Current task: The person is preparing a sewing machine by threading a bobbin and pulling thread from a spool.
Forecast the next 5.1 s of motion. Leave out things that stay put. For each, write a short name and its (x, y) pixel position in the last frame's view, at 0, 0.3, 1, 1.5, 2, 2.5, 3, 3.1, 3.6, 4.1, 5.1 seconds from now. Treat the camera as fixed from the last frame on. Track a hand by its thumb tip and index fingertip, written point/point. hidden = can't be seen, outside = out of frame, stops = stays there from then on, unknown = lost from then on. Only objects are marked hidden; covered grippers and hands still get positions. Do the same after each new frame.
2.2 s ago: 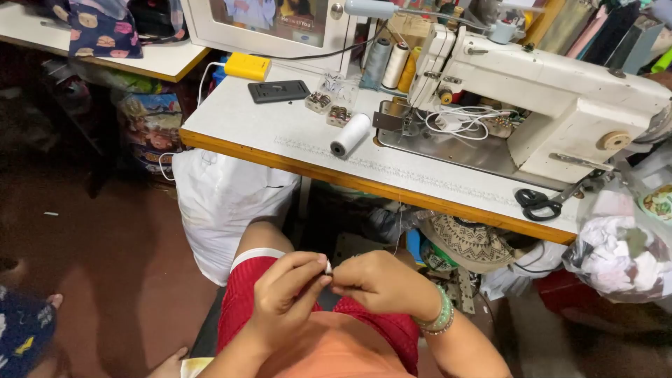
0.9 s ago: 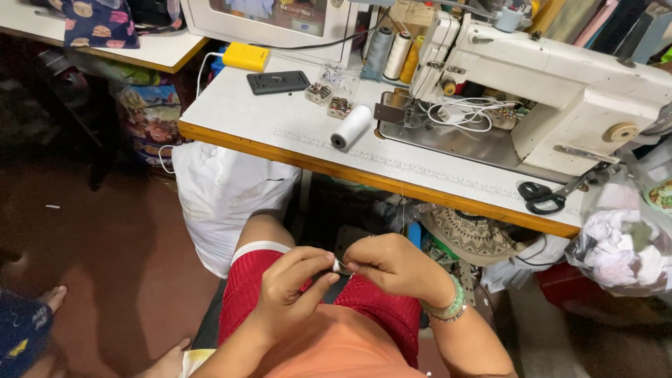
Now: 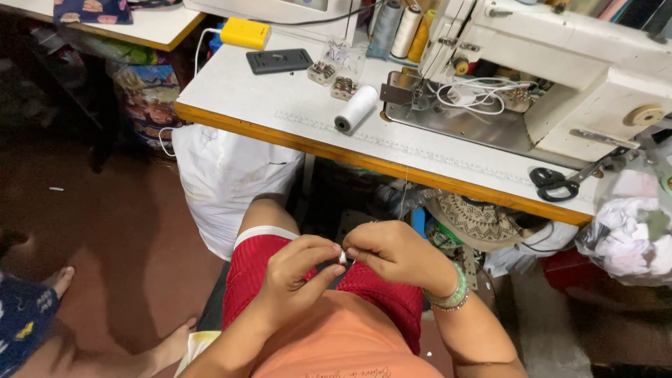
small metal bobbin with white thread: (342, 257) (343, 259) (336, 253) (329, 246) (345, 259) (348, 261) (347, 264) (340, 260) (318, 246) (326, 239) (420, 258)
left hand: (340, 267)/(339, 254) (340, 267)/(339, 255) (335, 262)/(333, 250) (328, 254)/(324, 240) (342, 268)/(343, 254) (343, 270)/(346, 258) (344, 273)/(345, 259) (338, 270)/(337, 255) (313, 254)/(312, 237) (323, 248)/(318, 225) (406, 278)/(409, 273)
right hand: (347, 252)/(351, 258) (348, 249)/(351, 254) (350, 243)/(354, 248) (355, 258)/(347, 262) (348, 238)/(348, 244) (351, 243)/(353, 247) (346, 241)/(353, 249) (340, 258)/(343, 259) (333, 273)/(338, 274) (353, 247)/(346, 230) (420, 268)/(424, 257)

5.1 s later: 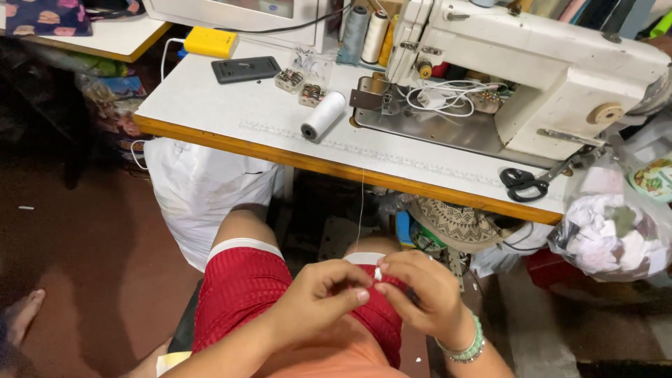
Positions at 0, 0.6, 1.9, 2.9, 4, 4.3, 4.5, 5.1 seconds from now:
small metal bobbin with white thread: (378, 274) (383, 274) (395, 299) (385, 325) (377, 284) (376, 307) (383, 319) (373, 307)
left hand: (367, 294)/(371, 288) (368, 295)/(370, 305) (365, 298)/(363, 304) (360, 293)/(360, 295) (365, 305)/(365, 308) (362, 301)/(361, 302) (360, 295)/(356, 298) (357, 293)/(355, 296)
right hand: (378, 284)/(382, 272) (384, 282)/(386, 272) (398, 305)/(402, 296) (388, 330)/(387, 325) (381, 290)/(382, 287) (380, 312)/(382, 309) (387, 323)/(387, 317) (379, 312)/(379, 307)

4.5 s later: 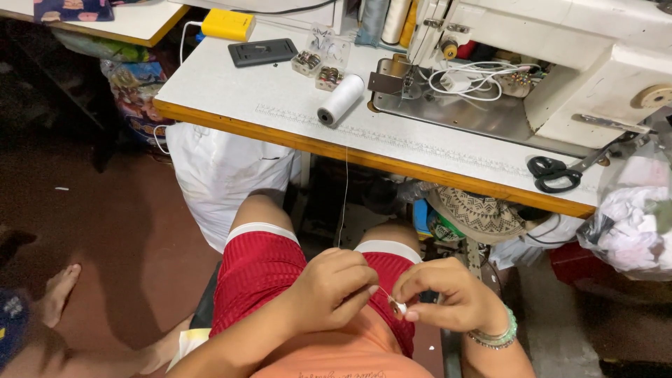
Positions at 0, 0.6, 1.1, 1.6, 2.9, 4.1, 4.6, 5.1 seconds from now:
small metal bobbin with white thread: (399, 309) (389, 296) (390, 267) (379, 258) (381, 257) (386, 302) (395, 291) (424, 298)
left hand: (376, 283)/(373, 286) (373, 281)/(371, 284) (374, 281)/(370, 287) (374, 284)/(371, 286) (374, 270)/(371, 271) (364, 257)/(366, 257) (350, 233)/(357, 228) (336, 137)/(336, 112)
right hand: (404, 312)/(404, 307) (395, 301)/(396, 296) (398, 272)/(397, 264) (383, 264)/(382, 258) (384, 262)/(383, 256) (386, 302)/(387, 297) (402, 291)/(396, 284) (433, 294)/(420, 285)

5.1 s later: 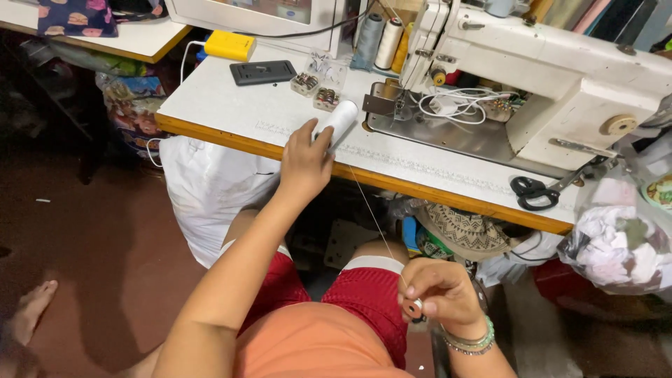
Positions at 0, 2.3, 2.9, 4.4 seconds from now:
small metal bobbin with white thread: (414, 308) hidden (334, 244) (424, 220)
white thread spool: (338, 122) (226, 88) (340, 141) (318, 140)
left hand: (328, 154)/(329, 130) (197, 48)/(216, 47) (328, 84)/(347, 83) (294, 94)/(295, 87)
right hand: (422, 305)/(410, 296) outside (341, 240)/(326, 230) (436, 215)/(416, 210)

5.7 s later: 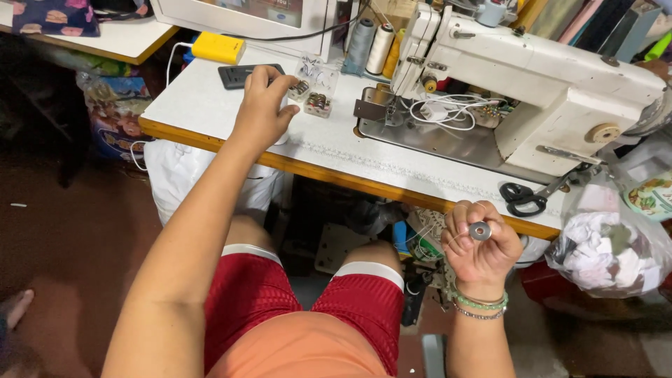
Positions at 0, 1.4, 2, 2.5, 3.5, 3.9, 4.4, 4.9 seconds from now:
small metal bobbin with white thread: (480, 231) (432, 229) (416, 230) (407, 235) (401, 239) (398, 238) (398, 236) (389, 235)
left hand: (295, 107)/(295, 83) (347, 48)/(350, 57) (221, 176)/(222, 162) (276, 147)/(261, 130) (272, 128)/(270, 132) (267, 51)/(273, 56) (331, 25)/(334, 31) (200, 126)/(198, 127)
right hand: (486, 227)/(472, 221) (439, 225)/(428, 219) (426, 224)/(415, 219) (414, 230)/(403, 224) (406, 233)/(395, 229) (402, 233)/(394, 229) (401, 231)/(393, 226) (392, 231)/(384, 226)

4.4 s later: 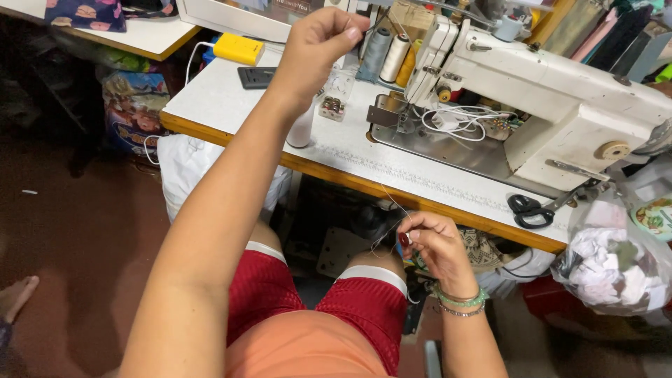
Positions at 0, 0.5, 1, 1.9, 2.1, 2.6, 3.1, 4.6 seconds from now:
small metal bobbin with white thread: (405, 238) (397, 238) (379, 248) (378, 253) (378, 245) (371, 239) (372, 235) (364, 247)
left hand: (355, 32)/(358, 37) (219, 122)/(217, 123) (343, 214)/(349, 188) (291, 191)/(295, 194) (258, 196)/(261, 188) (333, 227)/(342, 202) (362, 243)/(369, 241) (359, 249)/(363, 254)
right hand: (409, 234)/(401, 229) (400, 233)/(392, 229) (383, 243)/(374, 214) (379, 250)/(371, 217) (381, 241)/(376, 222) (376, 237)/(373, 226) (372, 236)/(373, 226) (361, 248)/(363, 244)

